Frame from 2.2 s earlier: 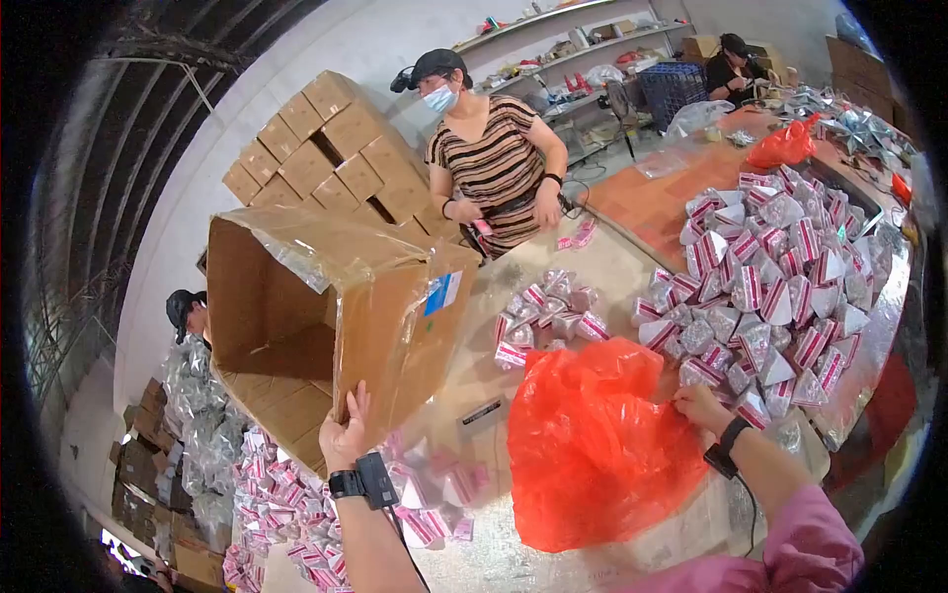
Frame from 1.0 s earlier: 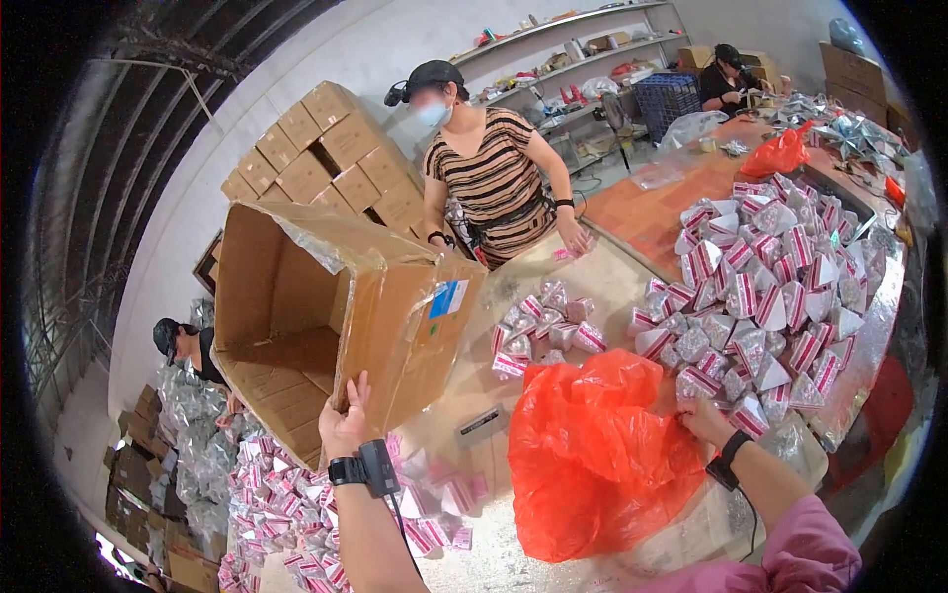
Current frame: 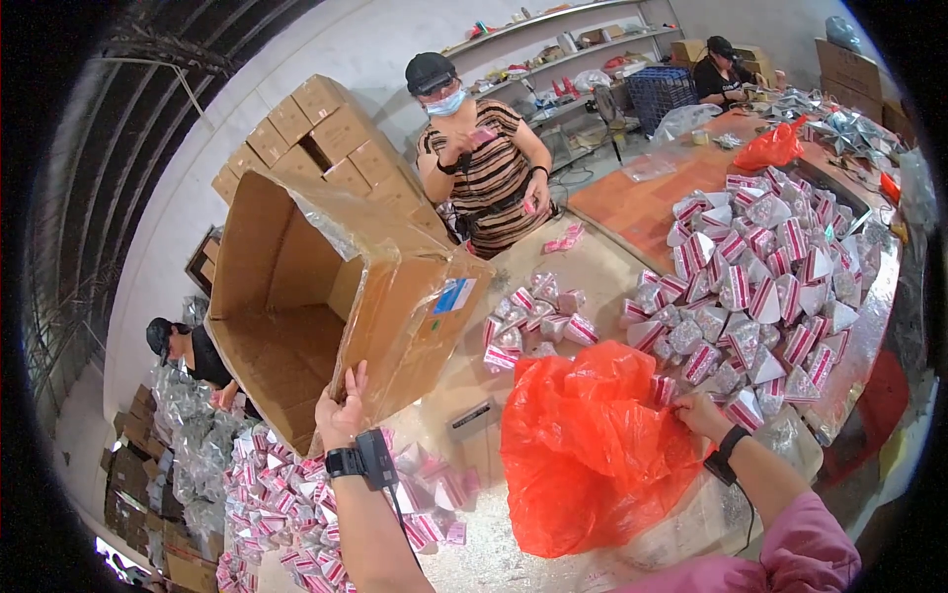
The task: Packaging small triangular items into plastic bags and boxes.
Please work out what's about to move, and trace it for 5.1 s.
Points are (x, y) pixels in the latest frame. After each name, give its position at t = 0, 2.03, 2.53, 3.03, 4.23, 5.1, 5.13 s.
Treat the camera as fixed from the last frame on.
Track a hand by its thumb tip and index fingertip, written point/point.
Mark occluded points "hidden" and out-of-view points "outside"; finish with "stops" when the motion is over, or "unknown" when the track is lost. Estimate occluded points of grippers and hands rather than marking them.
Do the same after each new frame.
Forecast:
large open cardboard box: (344, 304) (660, 249) hidden hidden (817, 536) stops
left hand: (333, 378)/(350, 366) (739, 356)/(746, 327) unknown

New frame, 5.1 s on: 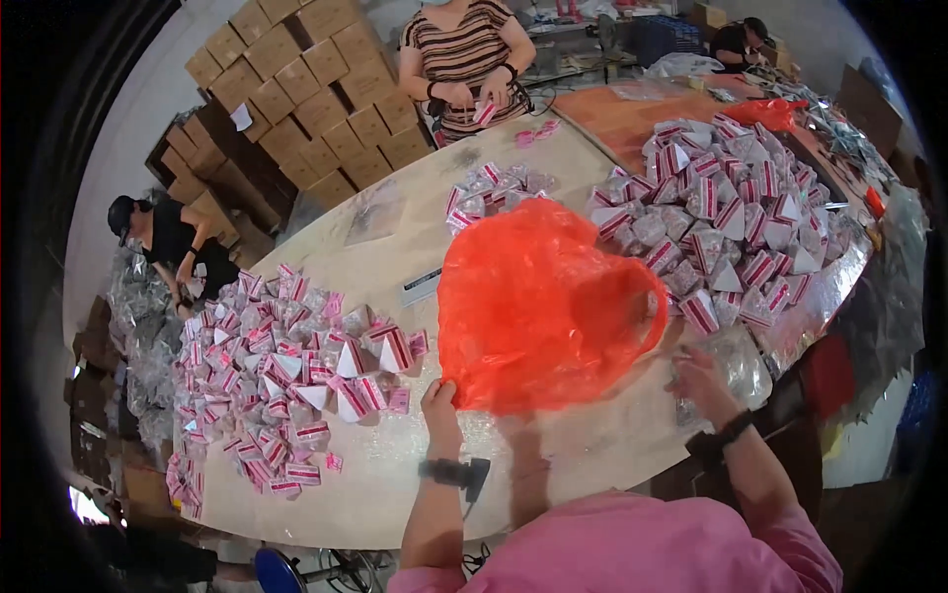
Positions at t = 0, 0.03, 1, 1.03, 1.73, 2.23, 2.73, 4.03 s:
red plastic bag: (545, 308) (545, 308) (501, 323) (506, 326) (506, 335) (442, 343) (278, 402) (439, 434)
clear plastic tray of pins: (732, 374) (732, 374) (732, 374) (732, 374) (663, 393) (660, 387) (542, 374) (549, 310)
left hand: (449, 382)/(454, 380) (445, 379)/(450, 374) (375, 385)/(391, 378) (375, 385)/(392, 377) (383, 403)/(401, 388) (277, 385)/(263, 360) (161, 447)/(115, 429) (416, 493)/(420, 461)
right hand: (686, 362)/(680, 355) (677, 357)/(671, 350) (620, 445)/(626, 416) (620, 447)/(626, 417) (624, 449)/(634, 446) (620, 455)/(628, 451) (555, 450)/(560, 445) (449, 486)/(420, 469)

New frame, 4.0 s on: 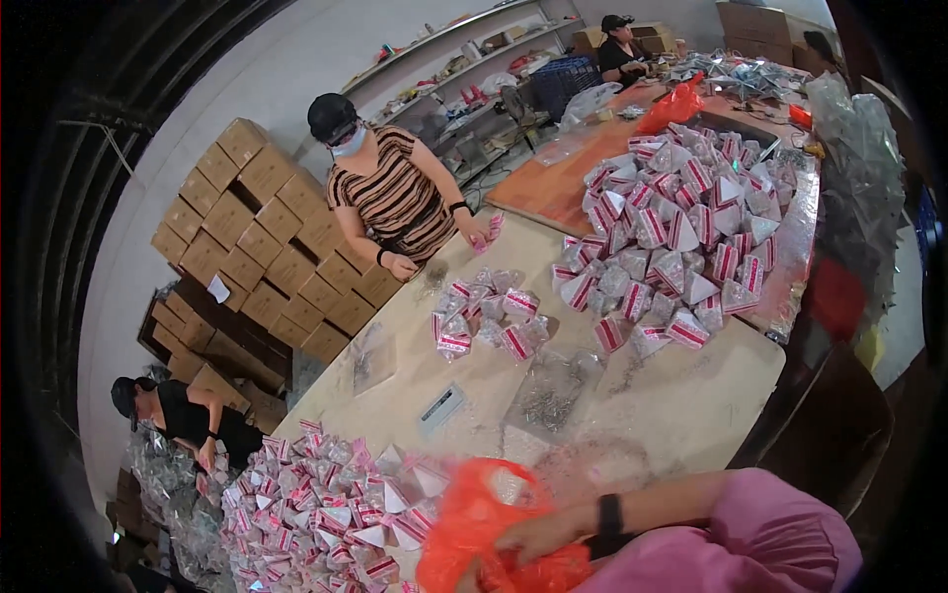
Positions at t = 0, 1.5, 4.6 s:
large open cardboard box: (822, 430) (812, 443) (340, 267)
red plastic bag: (496, 534) (538, 488) (538, 488)
left hand: (490, 588)/(484, 561) (515, 584)/(521, 579) (453, 340)/(461, 323)
right hand: (515, 571)/(484, 566) (801, 456)/(804, 460) (196, 212)/(288, 65)

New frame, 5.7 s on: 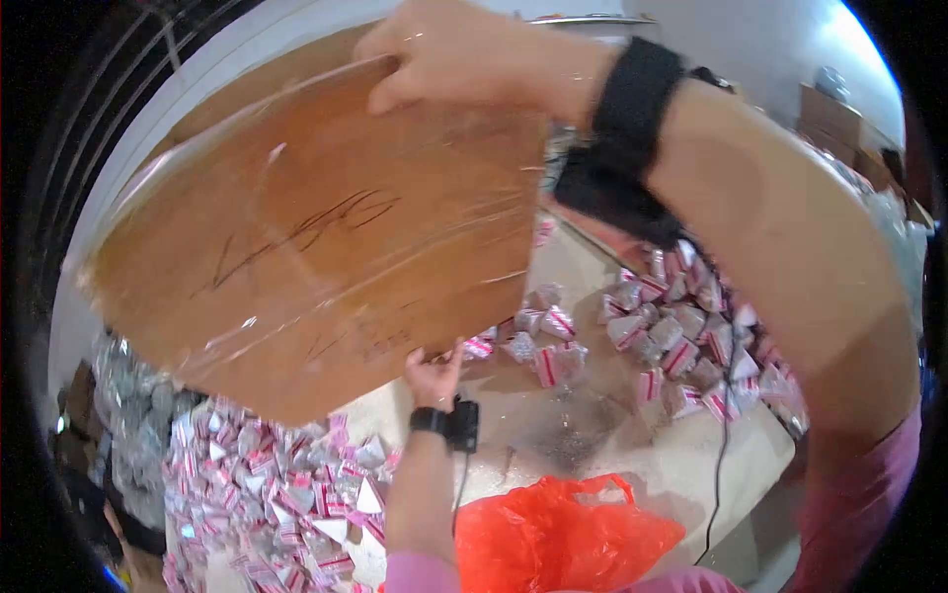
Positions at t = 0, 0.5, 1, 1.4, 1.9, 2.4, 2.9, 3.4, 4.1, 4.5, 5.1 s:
large open cardboard box: (326, 230) (363, 235) (373, 229) (420, 198) (631, 147) stops
red plastic bag: (560, 537) (560, 537) (560, 537) (560, 537) (560, 537) (518, 549) (229, 519) (259, 591) (287, 587) (302, 559) (310, 559)
left hand: (423, 344)/(432, 329) (451, 339)/(461, 327) (445, 336)/(455, 323) (450, 301)/(463, 298) (475, 554)/(465, 501) (402, 591)/(398, 574) outside outside outside outside outside
right hand: (380, 97)/(373, 74) (425, 106)/(437, 84) (412, 107)/(408, 84) (503, 35)/(500, 16) (683, 395)/(677, 389) (686, 486)/(683, 482) (682, 501)/(677, 497) (655, 506)/(650, 502) (715, 313)/(700, 186) unknown

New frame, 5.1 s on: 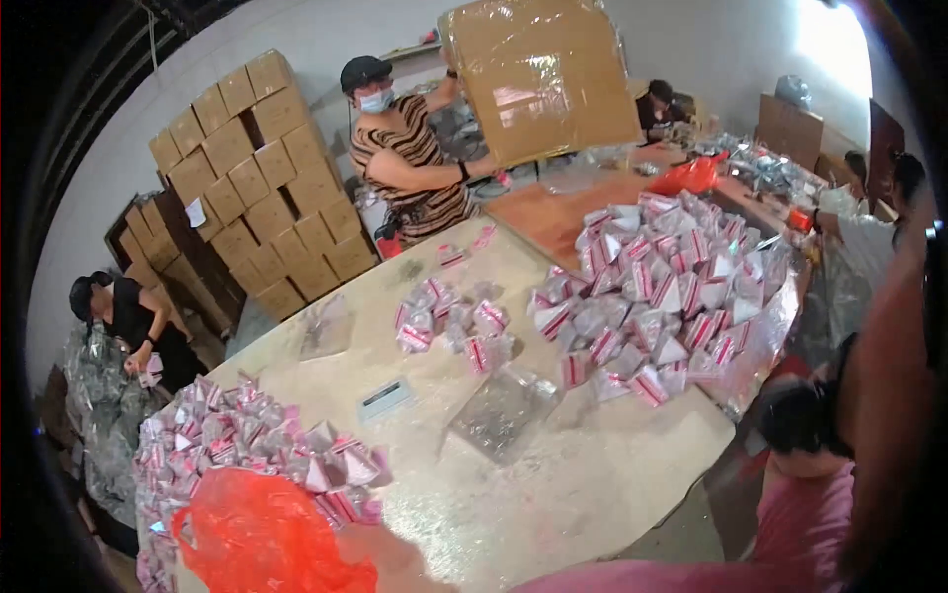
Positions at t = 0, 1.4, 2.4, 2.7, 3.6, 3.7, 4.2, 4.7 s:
large open cardboard box: (541, 77) (541, 77) (450, 157) (416, 159) (486, 111) stops
red plastic bag: (270, 537) (262, 519) (291, 549) (302, 550) (315, 531) stops
left hand: (261, 581)/(262, 580) outside outside/(253, 591) (264, 592)/(240, 580) (469, 512)/(454, 494) (467, 521)/(448, 504) (470, 519)/(448, 505) (476, 523)/(446, 506)
right hand: (814, 275)/(865, 119) (554, 300)/(561, 271) (522, 269)/(546, 227) (520, 178)/(547, 127) (453, 181)/(433, 147) (437, 220)/(418, 182) (373, 266)/(360, 241) (370, 258)/(357, 233)

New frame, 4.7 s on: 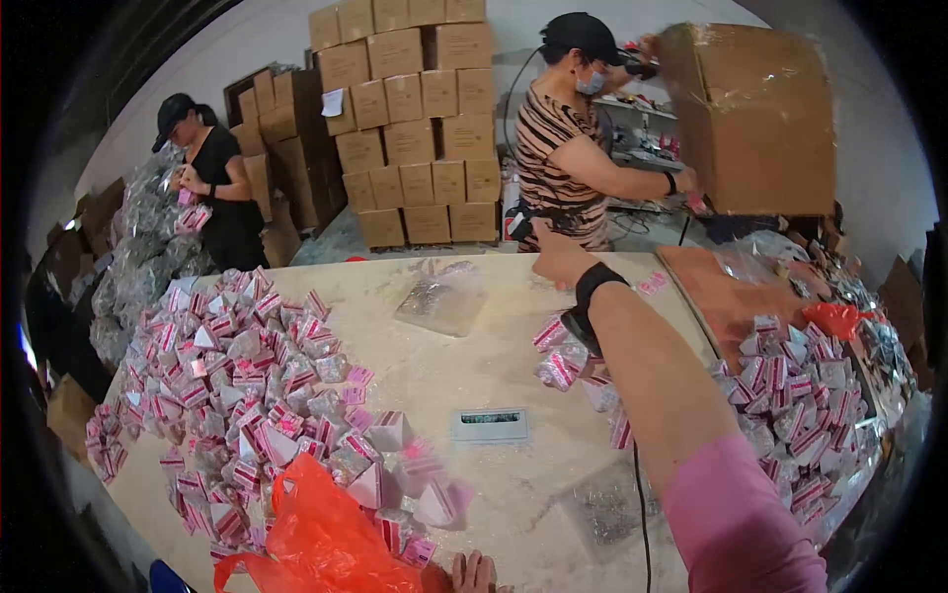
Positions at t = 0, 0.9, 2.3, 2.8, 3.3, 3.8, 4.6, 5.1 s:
heap of pink-labelled triangular packets: (785, 408) (785, 408) (785, 408) (846, 423) (822, 405) (799, 395) (836, 397) (852, 385)
left hand: (510, 591)/(486, 563) (495, 580)/(474, 552) outside/(548, 556) (722, 540)/(728, 542) (736, 491)/(741, 497) (713, 455)/(720, 460) (809, 500)/(808, 518) (798, 466)/(797, 480)
right hand: (545, 259)/(536, 219) (607, 543)/(607, 494) (785, 565)/(800, 547) (819, 493)/(816, 489) (794, 460)/(795, 464) (762, 413)/(756, 421) (857, 441)/(855, 436) (837, 446)/(844, 427)

